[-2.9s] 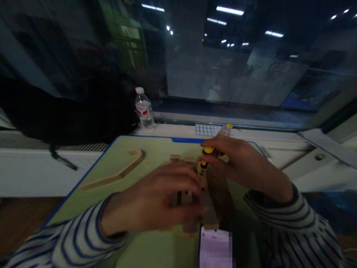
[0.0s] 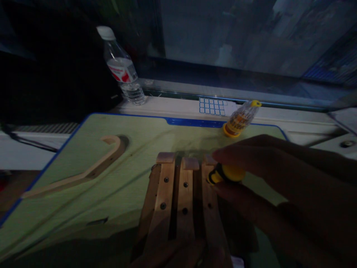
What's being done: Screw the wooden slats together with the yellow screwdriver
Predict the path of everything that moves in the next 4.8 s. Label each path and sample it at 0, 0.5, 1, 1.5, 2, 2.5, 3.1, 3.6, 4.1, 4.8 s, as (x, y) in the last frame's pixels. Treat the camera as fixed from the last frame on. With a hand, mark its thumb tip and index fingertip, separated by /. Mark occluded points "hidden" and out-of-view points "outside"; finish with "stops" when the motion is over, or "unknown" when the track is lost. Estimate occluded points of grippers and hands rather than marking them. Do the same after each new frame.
yellow and black screwdriver: hidden hidden (224, 166) (223, 155) (221, 158) (222, 162) (222, 159) (221, 159) (224, 162) (220, 158)

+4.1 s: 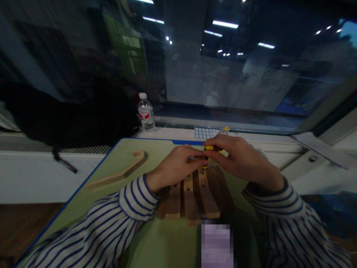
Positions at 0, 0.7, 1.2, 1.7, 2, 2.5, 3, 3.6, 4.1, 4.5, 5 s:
left hand: (207, 162)/(211, 157) (205, 162)/(206, 160) (206, 162)/(205, 165) (206, 163)/(205, 161) (205, 163)/(203, 165) (205, 163)/(205, 164) stops

